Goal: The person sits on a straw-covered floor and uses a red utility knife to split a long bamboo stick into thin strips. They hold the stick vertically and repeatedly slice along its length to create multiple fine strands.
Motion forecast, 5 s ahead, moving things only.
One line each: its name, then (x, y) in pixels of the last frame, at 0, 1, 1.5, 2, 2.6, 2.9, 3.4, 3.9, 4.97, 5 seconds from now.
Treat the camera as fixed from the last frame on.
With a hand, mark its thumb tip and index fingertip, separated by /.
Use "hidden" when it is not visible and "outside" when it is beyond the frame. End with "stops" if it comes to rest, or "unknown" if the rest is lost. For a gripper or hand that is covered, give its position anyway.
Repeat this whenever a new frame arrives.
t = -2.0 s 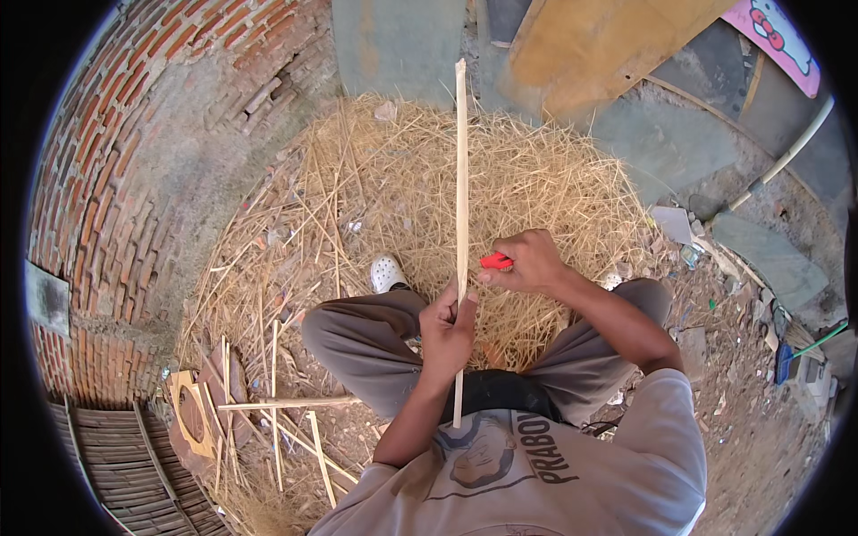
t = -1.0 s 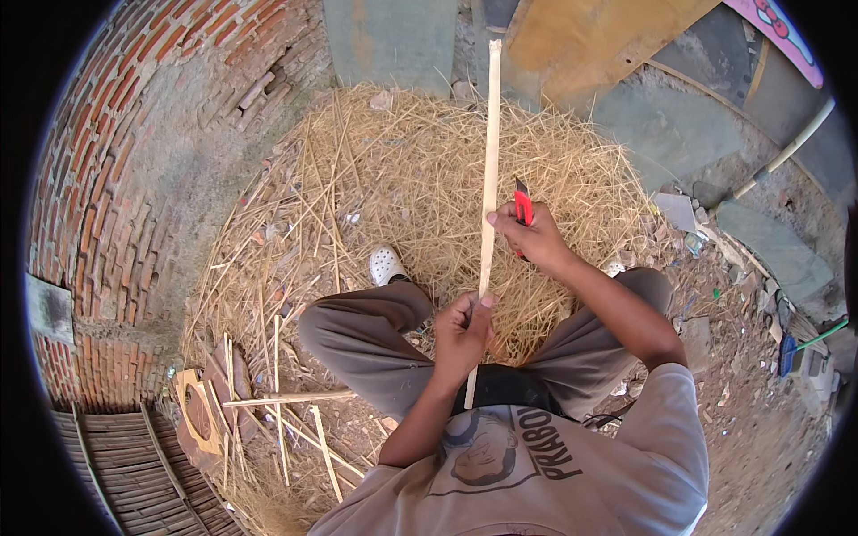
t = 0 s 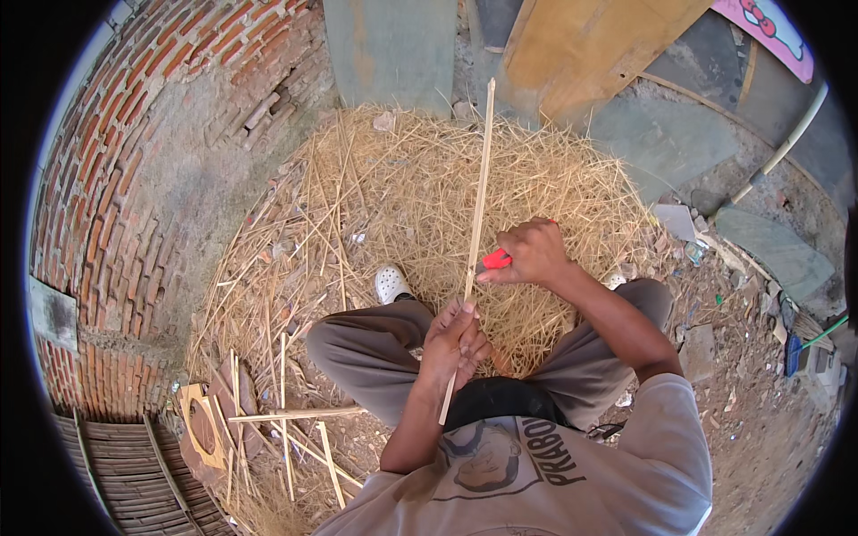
long bamboo stick: (473, 249) (494, 315) (444, 253) (483, 258) (505, 308) (502, 299) (487, 296) (497, 308) (486, 332) (489, 331)
red utility knife: (497, 260) (547, 174) (522, 220) (509, 226) (565, 166) (555, 169) (548, 179) (552, 168) (553, 212) (552, 215)
left hand: (466, 300)/(476, 313) (484, 376)/(491, 384) (428, 325)/(443, 332) (468, 325)/(479, 337) (476, 377)/(484, 390) (474, 369)/(482, 382) (455, 369)/(464, 381) (465, 383)/(473, 396) stops
right hand: (479, 283)/(517, 255) (534, 173)/(562, 184) (504, 228)/(529, 227) (491, 240)/(522, 226) (550, 170)/(577, 172) (538, 165)/(559, 174) (538, 182)/(559, 181) (544, 170)/(564, 174) (541, 207)/(556, 222) (540, 205)/(551, 227)

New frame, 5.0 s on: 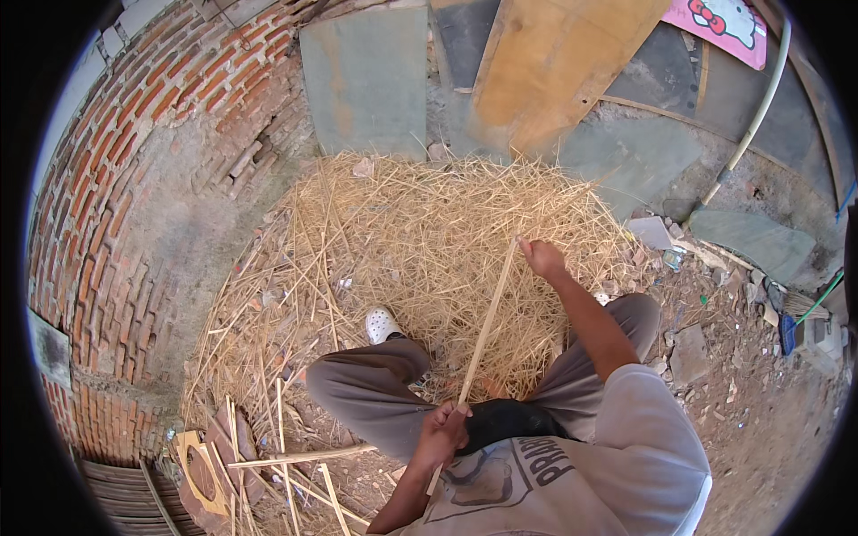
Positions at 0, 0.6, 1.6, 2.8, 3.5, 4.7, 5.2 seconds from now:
long bamboo stick: (479, 356) (468, 355) (497, 351) (431, 282) (440, 295) (450, 309) (453, 310)
red utility knife: (528, 244) (531, 230) (568, 214) (457, 320) (461, 312) (464, 301) (472, 283)
left hand: (462, 404)/(467, 415) (454, 422)/(459, 433) (459, 444)/(464, 449) (436, 355)/(434, 343) (443, 362)/(443, 364) (452, 373)/(453, 383) (454, 386)/(453, 383)
right hand: (516, 236)/(529, 256) (537, 217)/(520, 228) (548, 213)/(546, 217) (445, 337)/(474, 315) (449, 331)/(476, 303) (454, 305)/(481, 314) (459, 298)/(488, 281)

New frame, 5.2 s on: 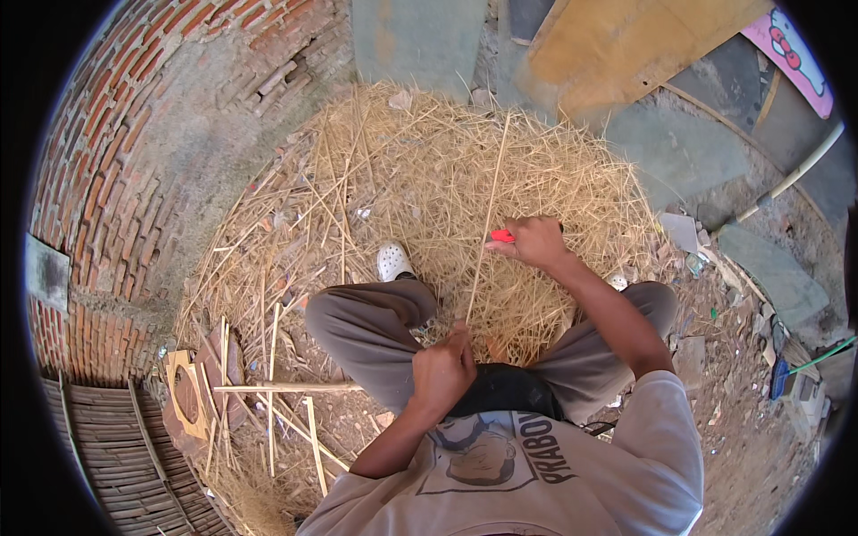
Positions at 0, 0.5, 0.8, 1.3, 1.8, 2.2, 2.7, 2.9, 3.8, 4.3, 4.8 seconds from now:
long bamboo stick: (480, 260) (490, 263) (484, 264) (478, 267) (472, 254) (487, 265) (515, 296) (521, 291) (463, 271) (423, 230) (478, 220)
red utility knife: (503, 236) (514, 223) (510, 228) (501, 230) (486, 277) (496, 252) (562, 184) (576, 175) (560, 195) (549, 208) (489, 270)
left hand: (464, 342)/(465, 339) (466, 356)/(467, 339) (462, 356)/(463, 335) (461, 351)/(459, 361) (460, 341)/(458, 354) (467, 344)/(463, 359) (482, 372)/(475, 385) (482, 371)/(475, 383) (445, 335)/(454, 338) (418, 297)/(424, 281) (470, 289)/(478, 282)
right hand: (486, 249)/(519, 238) (500, 234)/(527, 220) (499, 228)/(516, 253) (503, 240)/(510, 232) (486, 289)/(502, 269) (495, 265)/(517, 246) (559, 189)/(578, 183) (572, 184)/(589, 181) (556, 214)/(584, 231) (538, 211)/(560, 223) (477, 289)/(509, 272)

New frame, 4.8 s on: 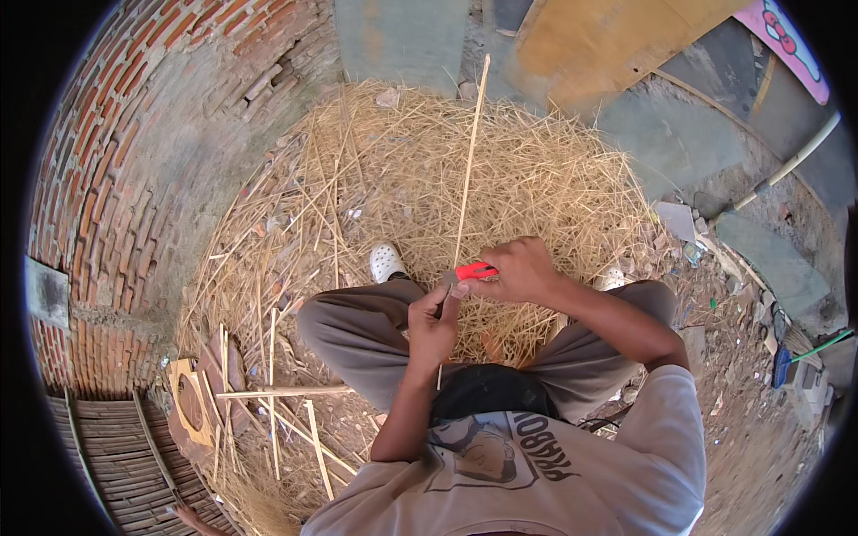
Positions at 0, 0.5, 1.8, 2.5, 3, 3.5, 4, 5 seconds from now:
long bamboo stick: (463, 220) (464, 221) (475, 223) (483, 243) (511, 287) (501, 283) (465, 270) (473, 311)
red utility knife: (476, 271) (504, 229) (492, 272) (505, 226) (569, 157) (580, 160) (616, 152) (677, 140)
left hand: (458, 291)/(465, 284) (460, 293)/(461, 289) (476, 292)/(483, 295) (484, 329)/(481, 332) (476, 398)/(474, 397) (453, 387)/(455, 392) (426, 388)/(434, 398) (428, 409)/(435, 419)
right hand: (464, 291)/(497, 271) (487, 232)/(499, 244) (477, 294)/(518, 272) (493, 238)/(530, 223) (556, 158)/(584, 168) (565, 158)/(591, 174) (600, 126)/(602, 155) (653, 133)/(648, 144)

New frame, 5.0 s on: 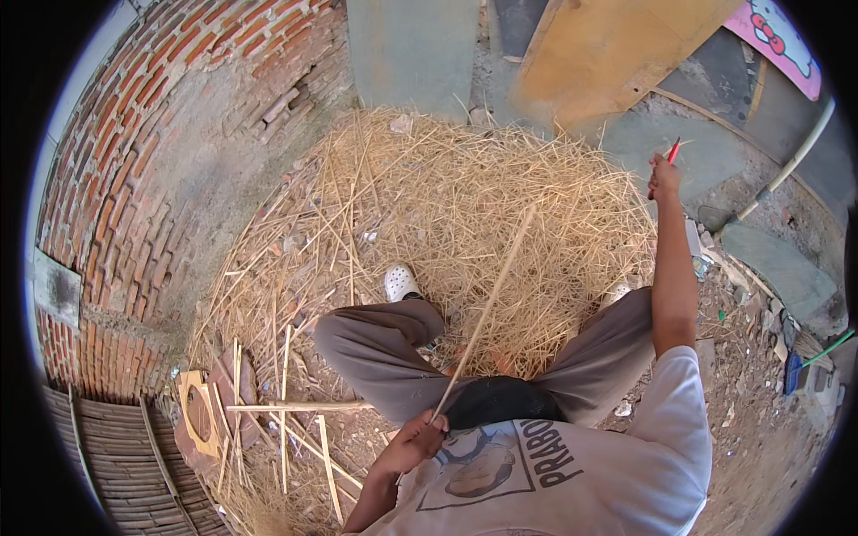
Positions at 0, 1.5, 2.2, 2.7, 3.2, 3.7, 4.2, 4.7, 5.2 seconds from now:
long bamboo stick: (481, 324) (470, 236) (475, 241) (493, 263) (499, 290) (516, 307) (503, 297) (486, 287) (493, 285)
red utility knife: (672, 155) (488, 289) (497, 260) (520, 224) (543, 194) (589, 185) (598, 194) (579, 179) hidden
left hand: (439, 418)/(445, 428) (463, 315)/(477, 318) (466, 327)/(476, 330) (473, 371)/(477, 367) (457, 422)/(460, 421) (458, 419)/(460, 420) (414, 408)/(419, 408) (418, 393)/(423, 394) (420, 387)/(425, 387)
right hand: (648, 151)/(645, 162) (475, 308)/(512, 286) (482, 279)/(520, 259) (502, 240)/(539, 230) (530, 197)/(561, 197) (577, 189)/(603, 190) (586, 201)/(608, 197) (565, 172)/(588, 196) (575, 178)/(592, 202)

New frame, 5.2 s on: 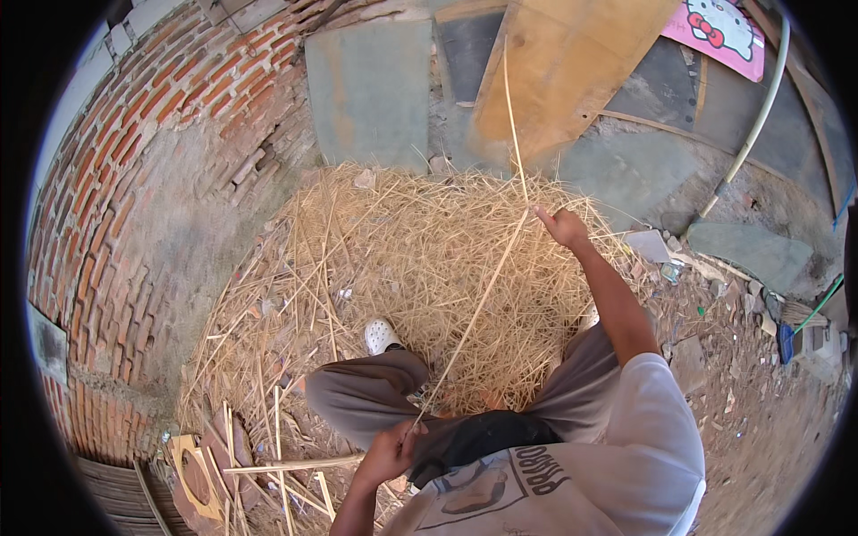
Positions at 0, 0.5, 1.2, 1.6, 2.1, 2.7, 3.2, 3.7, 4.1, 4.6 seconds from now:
long bamboo stick: (469, 327) (448, 287) (463, 259) (461, 257) (439, 256) (482, 307) (447, 296) (455, 316) (454, 326) (456, 329)
red utility knife: hidden hidden (491, 247) (491, 254) (477, 285) (500, 227) (466, 312) (477, 277) (473, 290) (479, 276)
left hand: (414, 432)/(419, 431) (429, 379)/(450, 385) (445, 345)/(468, 350) (463, 337)/(479, 334) (452, 324)/(462, 317) (476, 372)/(480, 363) (449, 360)/(452, 349) (456, 383)/(463, 375) (453, 403)/(456, 391) (444, 415)/(451, 403)
right hand: (534, 213)/(554, 232) (485, 233)/(514, 258) (465, 257)/(478, 271) (463, 271)/(475, 282) (463, 308)/(491, 284) (484, 234)/(519, 241) (456, 333)/(489, 307) (464, 291)/(498, 279) (462, 308)/(486, 288) (464, 289)/(499, 286)

